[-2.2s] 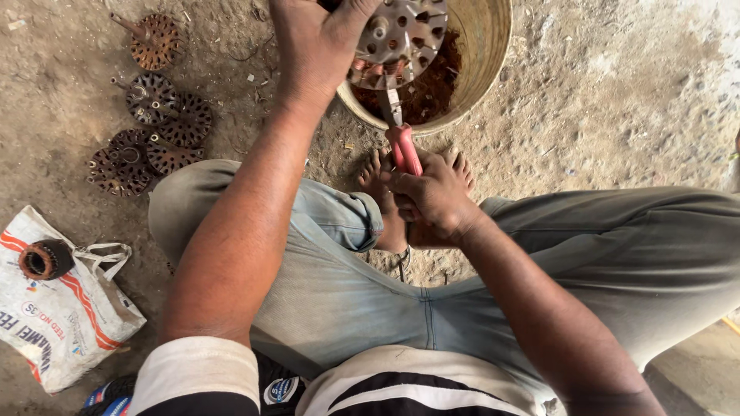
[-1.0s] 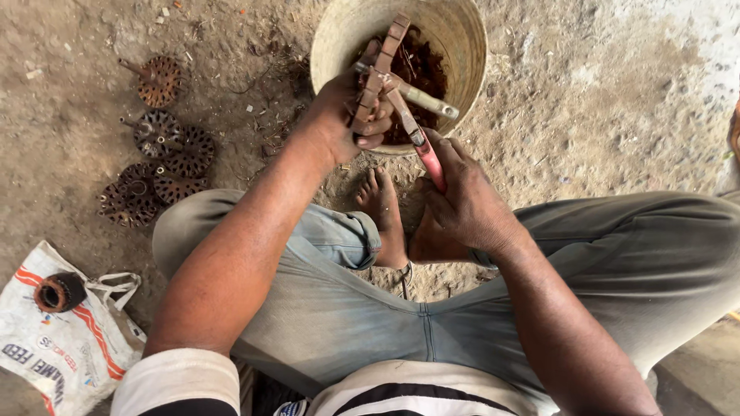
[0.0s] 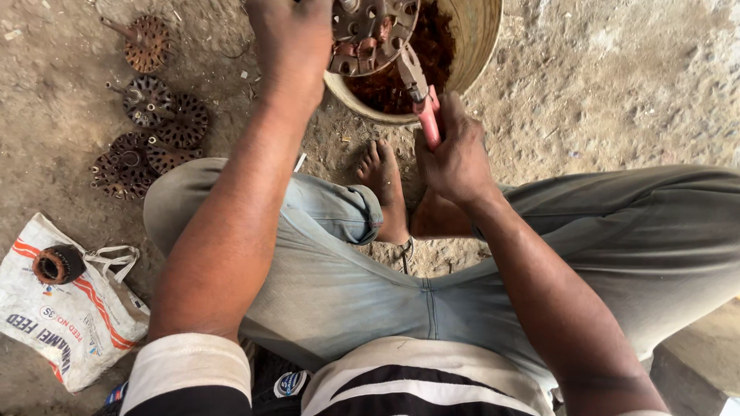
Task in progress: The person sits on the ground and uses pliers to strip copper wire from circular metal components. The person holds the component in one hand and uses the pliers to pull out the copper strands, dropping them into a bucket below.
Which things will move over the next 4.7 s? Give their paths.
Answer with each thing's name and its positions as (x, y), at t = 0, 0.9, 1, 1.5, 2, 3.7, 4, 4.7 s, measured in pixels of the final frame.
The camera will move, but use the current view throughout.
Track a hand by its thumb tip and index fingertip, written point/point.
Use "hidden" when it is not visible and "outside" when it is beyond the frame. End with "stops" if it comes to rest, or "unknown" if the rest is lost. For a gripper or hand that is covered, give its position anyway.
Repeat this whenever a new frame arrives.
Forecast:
round slotted metal stator with shaft: (364, 21) (368, 19) (378, 10) (313, 35) (318, 31) hidden (368, 47) (292, 35)
red-handled pliers: (423, 104) (397, 152) (406, 142) (392, 149) (397, 138) (411, 129) (390, 156) (380, 160)
left hand: outside/(322, 1) outside outside outside outside unknown
right hand: (421, 130)/(431, 117) (380, 213)/(384, 197) (384, 205)/(389, 188) (384, 206)/(380, 189) (403, 182)/(402, 146) (412, 163)/(430, 151) (370, 193)/(371, 188) (367, 203)/(362, 207)

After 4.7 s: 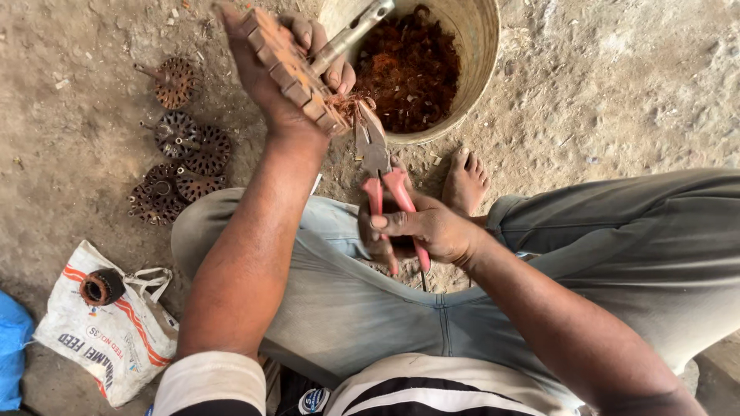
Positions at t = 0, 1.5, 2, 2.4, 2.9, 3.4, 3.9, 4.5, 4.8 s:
round slotted metal stator with shaft: (296, 72) (381, 76) (363, 76) (357, 54) (348, 49) (304, 51) (301, 53) (353, 51) (366, 57)
red-handled pliers: (383, 179) (395, 172) (390, 188) (394, 153) (404, 147) (410, 161) (455, 118) (448, 128) (423, 139)
left hand: (219, 18)/(304, 41) (322, 23)/(327, 41) (269, 14)/(337, 25) (276, 9)/(313, 18) (277, 7)/(303, 10) outside/(323, 27) outside/(312, 29) (299, 6)/(309, 45) (320, 8)/(334, 33)
right hand: (372, 220)/(369, 224) (374, 198)/(376, 189) (396, 225)/(396, 239) (390, 197)/(381, 191) (400, 179)/(406, 158) (403, 194)/(407, 187) (437, 176)/(449, 135) (433, 185)/(431, 190) (421, 193)/(418, 198)

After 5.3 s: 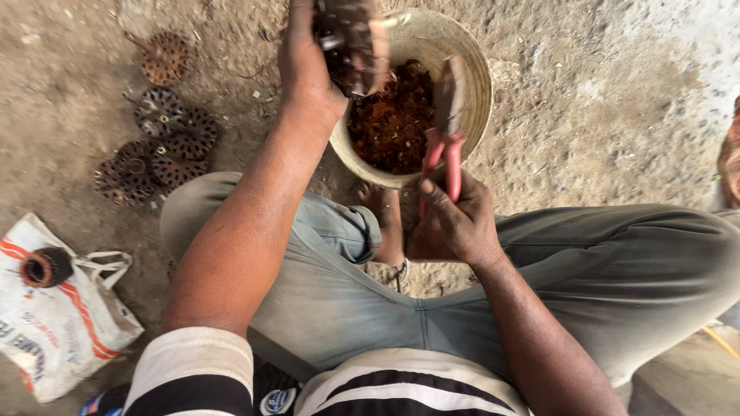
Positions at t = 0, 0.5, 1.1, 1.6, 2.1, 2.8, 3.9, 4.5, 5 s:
round slotted metal stator with shaft: (356, 37) (323, 59) (380, 88) (392, 49) (395, 69) (374, 55) (335, 26) (228, 58) (333, 24)
red-handled pliers: (445, 136) (399, 166) (402, 164) (428, 142) (413, 172) (418, 143) (439, 142) (336, 161) (421, 86)
left hand: outside/(335, 20) outside/(327, 24) (337, 17)/(337, 44) (379, 34)/outside (386, 69)/(421, 52) (361, 24)/outside outside (301, 36)/(335, 20) outside
right hand: (427, 189)/(420, 181) (397, 217)/(396, 175) (395, 217)/(394, 191) (419, 189)/(422, 162) (421, 253)/(419, 230) (417, 217)/(406, 154) (428, 218)/(416, 185) (368, 213)/(340, 199) (422, 173)/(439, 115)

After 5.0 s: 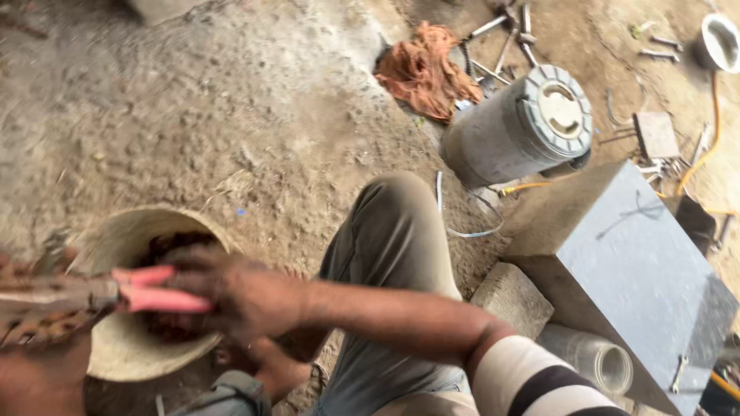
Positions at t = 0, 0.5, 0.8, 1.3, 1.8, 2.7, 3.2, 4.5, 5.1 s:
round slotted metal stator with shaft: (35, 303) (93, 280) (92, 304) (105, 302) (80, 303) (90, 282) (96, 280) (46, 298) (53, 289)
red-handled pliers: (121, 291) (197, 252) (186, 285) (193, 283) (190, 286) (223, 250) (205, 239) (200, 255) (199, 270)
left hand: (10, 292)/(39, 266) (25, 277)/(105, 234) (20, 298)/(88, 256) (28, 287)/(76, 264) outside/(71, 279) (50, 286)/(43, 264) (38, 261)/(32, 272) outside/(3, 303) (32, 278)/(9, 284)
right hand: (203, 329)/(163, 289) (228, 278)/(204, 257) (231, 296)/(190, 282) (231, 291)/(191, 281) (222, 306)/(217, 280) (242, 274)/(243, 264) (222, 249)/(243, 228) (237, 279)/(213, 253) (232, 292)/(247, 277)

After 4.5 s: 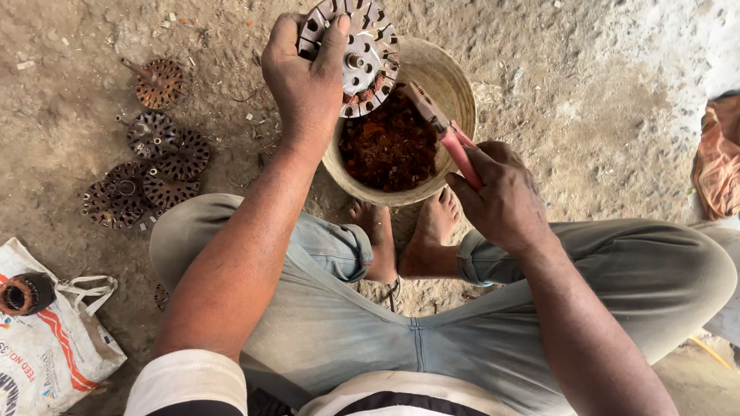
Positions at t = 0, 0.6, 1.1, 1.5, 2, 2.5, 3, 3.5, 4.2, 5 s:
round slotted metal stator with shaft: (351, 58) (367, 57) (320, 38) (346, 72) (365, 75) (363, 71) (360, 68) (342, 51) (336, 54) (359, 75)
red-handled pliers: (447, 133) (430, 142) (434, 139) (434, 140) (424, 150) (425, 139) (403, 166) (400, 167) (396, 176) (422, 148)
left hand: (341, 24)/(330, 33) (370, 35)/(352, 24) (280, 8)/(299, 6) (318, 32)/(359, 26) (343, 39)/(382, 45) (352, 32)/(336, 24) (346, 37)/(341, 29) (296, 19)/(311, 27) (289, 28)/(320, 24) (326, 34)/(355, 52)
right hand: (449, 179)/(455, 141) (434, 182)/(449, 183) (441, 180)/(442, 150) (439, 192)/(434, 151) (434, 198)/(434, 155) (430, 154)/(453, 153) (405, 218)/(400, 206) (398, 229)/(384, 226) (407, 238)/(387, 212) (444, 190)/(451, 114)

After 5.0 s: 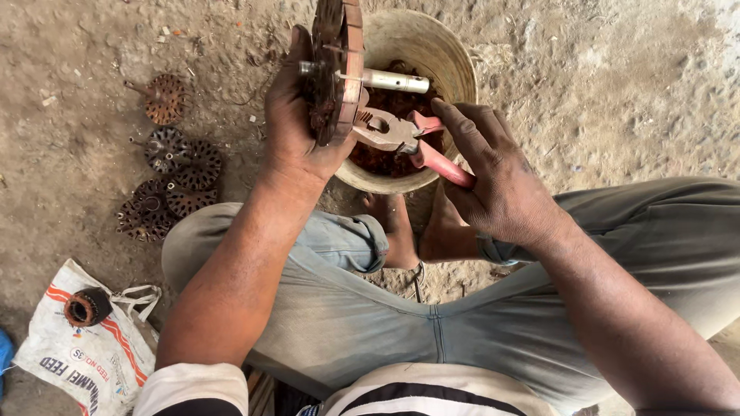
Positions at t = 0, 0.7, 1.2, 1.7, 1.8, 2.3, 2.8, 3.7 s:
round slotted metal stator with shaft: (339, 72) (374, 82) (349, 60) (348, 76) (344, 79) (340, 57) (368, 67) (377, 66)
red-handled pliers: (419, 139) (435, 146) (421, 133) (405, 179) (398, 196) (411, 151) (420, 131) (413, 156)
left hand: (297, 33)/(329, 48) (339, 52)/(370, 65) (311, 25)/(314, 43) (304, 36)/(316, 48) (293, 53)/(313, 49) (314, 29)/(306, 25) (363, 40)/(345, 40) (399, 64)/(379, 49)
right hand: (449, 180)/(444, 99) (446, 171)/(449, 136) (433, 153)/(444, 141) (408, 228)/(398, 207) (394, 257)/(388, 247) (413, 185)/(420, 182) (427, 146)/(452, 137) (422, 197)/(418, 176)

